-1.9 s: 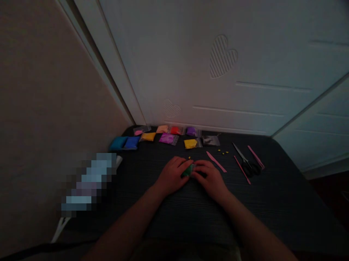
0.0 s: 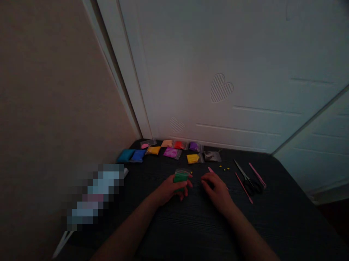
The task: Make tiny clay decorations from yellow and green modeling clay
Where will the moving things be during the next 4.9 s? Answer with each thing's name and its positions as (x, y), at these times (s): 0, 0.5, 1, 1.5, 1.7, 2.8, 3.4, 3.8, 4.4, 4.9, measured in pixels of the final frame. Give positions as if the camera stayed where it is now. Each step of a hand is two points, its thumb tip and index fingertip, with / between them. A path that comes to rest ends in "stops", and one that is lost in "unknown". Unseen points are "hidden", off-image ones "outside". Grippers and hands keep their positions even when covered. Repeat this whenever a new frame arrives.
small zip bag of green clay: (181, 178) (185, 191) (186, 192) (185, 193) (183, 193) (185, 191) (190, 187) (189, 194) (188, 203) (188, 205)
left hand: (187, 183)/(192, 176) (192, 207)/(197, 203) (191, 208)/(196, 206) (190, 209)/(194, 210) (189, 212)/(194, 212) (190, 206)/(195, 205) (190, 189)/(192, 183) (189, 184)/(188, 186) (191, 191)/(192, 192) (191, 193)/(191, 193)
right hand: (204, 183)/(200, 180) (195, 200)/(188, 190) (194, 201)/(188, 192) (192, 200)/(185, 189) (189, 200)/(182, 192) (194, 196)/(191, 197) (199, 187)/(202, 183) (198, 189)/(198, 186) (196, 195)/(195, 197) (196, 195)/(195, 199)

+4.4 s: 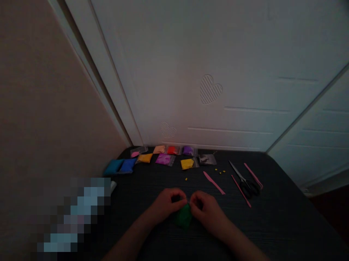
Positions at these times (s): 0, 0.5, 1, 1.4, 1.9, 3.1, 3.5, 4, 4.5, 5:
small zip bag of green clay: (184, 216) (184, 218) (183, 212) (173, 191) (158, 171) (167, 189) (170, 192) (176, 212) (184, 200) (183, 199)
left hand: (186, 201)/(187, 202) (186, 204)/(186, 204) (182, 201)/(180, 201) (166, 184)/(163, 185) (149, 171)/(146, 172) (164, 178)/(162, 181) (168, 180)/(166, 182) (182, 197)/(178, 198) (180, 204)/(183, 198) (179, 197)/(180, 194)
right hand: (192, 205)/(191, 207) (192, 205)/(191, 210) (191, 202)/(194, 207) (206, 183)/(202, 185) (196, 195)/(194, 195) (196, 198)/(194, 195) (199, 195)/(195, 189) (189, 203)/(186, 203) (197, 197)/(195, 200) (193, 207)/(194, 208)

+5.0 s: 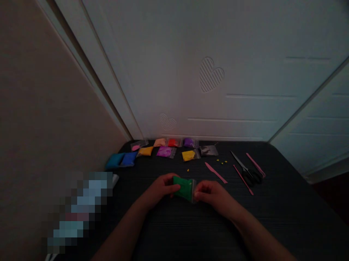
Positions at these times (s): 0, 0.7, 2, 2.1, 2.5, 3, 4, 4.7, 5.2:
small zip bag of green clay: (185, 188) (182, 190) (180, 188) (181, 186) (180, 186) (179, 187) (187, 177) (189, 189) (188, 187)
left hand: (181, 187)/(181, 184) (178, 191)/(179, 187) (183, 198)/(180, 203) (185, 200)/(180, 204) (180, 202)/(178, 208) (179, 204)/(176, 210) (183, 191)/(183, 195) (189, 197)/(190, 174) (187, 195)/(190, 179)
right hand: (195, 196)/(196, 197) (191, 199)/(192, 199) (181, 203)/(182, 206) (180, 204)/(181, 207) (182, 206)/(181, 208) (185, 202)/(184, 208) (193, 192)/(190, 193) (198, 191)/(202, 194) (196, 189)/(192, 188)

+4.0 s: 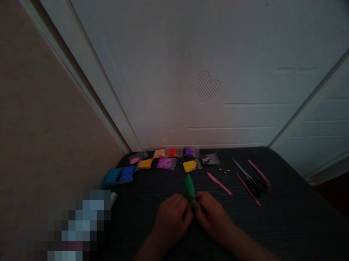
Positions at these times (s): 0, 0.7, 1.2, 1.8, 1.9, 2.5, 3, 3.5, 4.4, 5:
small zip bag of green clay: (190, 191) (194, 205) (193, 203) (193, 203) (193, 203) (191, 202) (191, 201) (191, 198) (180, 191) (175, 190)
left hand: (188, 207)/(188, 212) (194, 214)/(194, 188) (192, 211)/(194, 193) (191, 209)/(195, 192) (190, 208)/(195, 191) (192, 209)/(194, 191) (191, 207)/(193, 189) (190, 206)/(191, 187) (182, 197)/(178, 180) (181, 194)/(184, 184)
right hand: (198, 208)/(196, 209) (203, 207)/(208, 210) (201, 205)/(197, 204) (199, 205)/(197, 205) (199, 205)/(197, 204) (199, 205)/(197, 205) (199, 204)/(196, 202) (204, 197)/(201, 196) (204, 197)/(200, 197) (205, 193)/(200, 189)

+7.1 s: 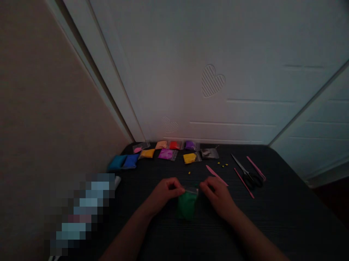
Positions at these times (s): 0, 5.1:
left hand: (184, 190)/(181, 192) (176, 160)/(178, 162)
right hand: (201, 185)/(205, 192) (198, 178)/(198, 182)

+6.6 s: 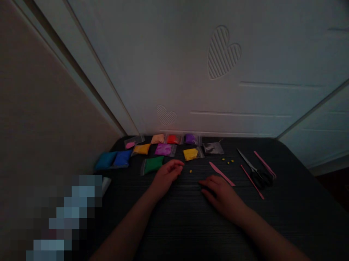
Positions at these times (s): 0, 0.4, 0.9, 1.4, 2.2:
right hand: (205, 191)/(199, 184) (203, 190)/(198, 188) (204, 198)/(198, 189) (202, 206)/(195, 190) (200, 211)/(194, 188)

